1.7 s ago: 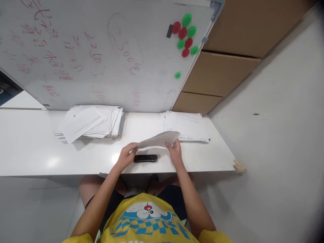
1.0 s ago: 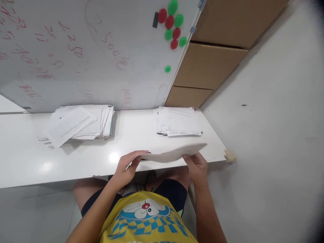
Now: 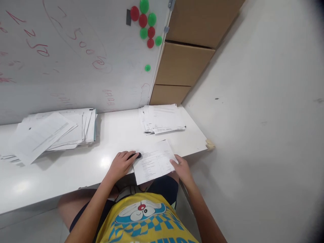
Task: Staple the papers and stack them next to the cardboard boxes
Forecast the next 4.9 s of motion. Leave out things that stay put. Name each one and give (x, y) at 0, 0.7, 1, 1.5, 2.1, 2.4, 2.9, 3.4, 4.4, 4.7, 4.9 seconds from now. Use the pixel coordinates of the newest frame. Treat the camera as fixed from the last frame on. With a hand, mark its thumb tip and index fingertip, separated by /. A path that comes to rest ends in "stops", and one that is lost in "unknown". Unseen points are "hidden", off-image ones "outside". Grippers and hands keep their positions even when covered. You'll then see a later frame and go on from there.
printed form sheets: (154, 162) (168, 152) (172, 123) (167, 120) stops
printed text and table sheets: (43, 137) (43, 137) (43, 137) (48, 137) (44, 145) (98, 157) (124, 145) (124, 148) (129, 145) (131, 140) (131, 140)
left hand: (131, 161)/(139, 154) (131, 162)/(140, 154) (105, 150)/(104, 139) (63, 153)/(67, 146) (51, 165)/(53, 160) (102, 174)/(107, 170) (38, 165)/(43, 154) (113, 158)/(123, 149) (113, 148)/(113, 144) (114, 148)/(115, 144) (114, 146)/(116, 145)
right hand: (171, 159)/(169, 158) (187, 153)/(187, 150) (186, 125)/(186, 124) (170, 128)/(177, 118) (137, 152)/(136, 144) (118, 149)/(116, 144) (140, 144)/(139, 137) (140, 138)/(133, 139) (144, 142)/(144, 139) (147, 143)/(146, 141) (148, 143)/(146, 142)

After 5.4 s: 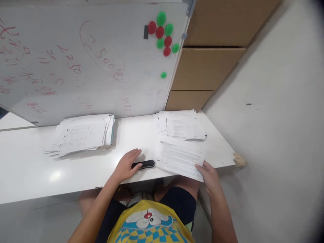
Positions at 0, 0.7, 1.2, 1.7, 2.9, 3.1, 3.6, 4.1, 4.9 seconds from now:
printed text and table sheets: (181, 159) (174, 169) (174, 166) (188, 127) stops
handwritten sheets: (83, 136) (83, 136) (83, 136) (82, 135) (138, 150) (141, 144) (146, 147) (148, 149) (151, 146)
left hand: (141, 165)/(142, 154) (147, 168)/(153, 159) (147, 165)/(153, 156) (105, 144)/(98, 134) (118, 152)/(110, 142) (118, 146)/(120, 141) (123, 149)/(122, 154) (122, 149)/(119, 153) (132, 147)/(133, 143)
right hand: (195, 164)/(194, 160) (188, 171)/(185, 168) (190, 168)/(187, 165) (203, 129)/(203, 129) (152, 151)/(151, 148) (160, 145)/(159, 141) (164, 147)/(163, 144) (169, 146)/(171, 144) (167, 144)/(169, 142)

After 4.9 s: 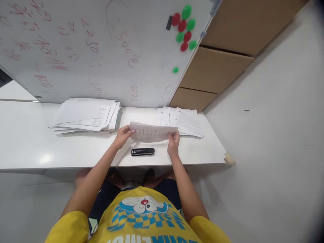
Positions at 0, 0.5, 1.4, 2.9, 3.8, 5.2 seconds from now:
handwritten sheets: (153, 133) (150, 133) (172, 159) (185, 154) (181, 121) hidden
mostly blank sheets with logo: (81, 112) (81, 112) (81, 112) (81, 112) (78, 114) (173, 130)
left hand: (136, 130)/(136, 128) (135, 133)/(135, 130) (144, 154)/(144, 150) (127, 132)/(127, 125) (103, 128)/(95, 117) (102, 129)/(94, 116)
right hand: (169, 133)/(170, 132) (166, 137)/(168, 133) (187, 163)/(185, 158) (201, 152)/(201, 147) (168, 125)/(174, 116) (178, 139)/(182, 132)

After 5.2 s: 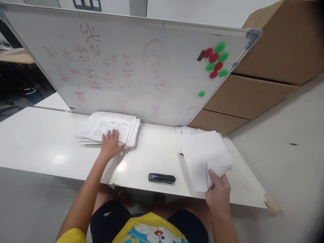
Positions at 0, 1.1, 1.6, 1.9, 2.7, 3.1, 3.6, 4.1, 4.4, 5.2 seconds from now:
black stapler: (162, 178) (162, 178) (162, 178) (162, 178) (162, 178) (162, 178) (162, 178) (162, 178) (162, 178) (164, 169)
mostly blank sheets with logo: (205, 159) (192, 162) (185, 148) (170, 150) (173, 151) (177, 141) (179, 153) (178, 152) (190, 165) (199, 189)
left hand: (124, 143)/(118, 129) (134, 136)/(134, 136) (159, 157)/(161, 159) (164, 166)/(163, 167) (162, 146)/(157, 139) (161, 138)/(154, 127) (162, 149)/(161, 146) (165, 152)/(163, 148) (163, 156)/(162, 150) (168, 174)/(169, 168)
right hand: (209, 169)/(213, 161) (203, 170)/(203, 162) (199, 163)/(200, 153) (174, 164)/(168, 152) (183, 158)/(184, 158) (193, 150)/(191, 147) (196, 158)/(194, 153) (192, 159)/(190, 154) (207, 177)/(203, 176) (217, 202)/(209, 195)

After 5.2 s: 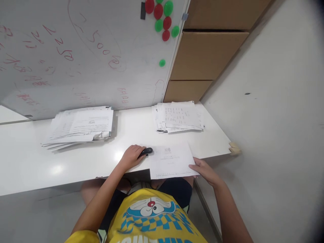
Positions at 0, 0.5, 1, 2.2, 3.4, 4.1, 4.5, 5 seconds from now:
mostly blank sheets with logo: (171, 160) (171, 157) (189, 127) (177, 116) stops
printed letterhead sheets: (89, 122) (89, 122) (89, 122) (94, 129) (92, 129) (104, 157) (108, 157) (139, 135)
left hand: (145, 155)/(147, 149) (156, 139)/(155, 138) (135, 136)/(132, 132) (81, 128)/(68, 129) (92, 127)/(87, 129) (86, 167)/(84, 162) (89, 165)/(88, 158) (81, 160)/(87, 155)
right hand: (188, 165)/(184, 161) (186, 160)/(182, 156) (204, 132)/(200, 127) (169, 140)/(170, 128) (108, 149)/(104, 137) (118, 149)/(117, 148) (125, 145)/(123, 144) (156, 130)/(155, 124)

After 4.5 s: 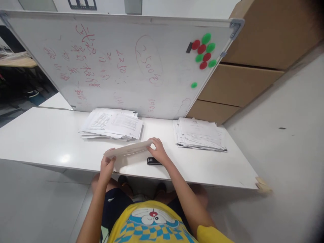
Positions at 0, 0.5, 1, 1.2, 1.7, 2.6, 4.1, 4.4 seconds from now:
black stapler: (155, 161) (155, 161) (161, 159) (161, 158) (161, 158) (161, 158) hidden (160, 161)
printed letterhead sheets: (130, 152) (164, 139) (192, 171) (190, 171) (185, 172) hidden (204, 130) (204, 130)
densely printed sheets: (126, 126) (126, 126) (126, 126) (126, 126) (126, 126) (126, 126) (162, 148) (163, 147)
left hand: (115, 154)/(114, 148) (123, 144)/(126, 142) (162, 161)/(167, 156) (163, 160)/(166, 155) (161, 160)/(168, 154) (163, 161)/(168, 152) (157, 164)/(160, 152) (144, 139)/(148, 138)
right hand: (148, 145)/(146, 143) (184, 137)/(183, 132) (206, 172)/(202, 168) (204, 173)/(200, 167) (199, 170)/(196, 166) unknown

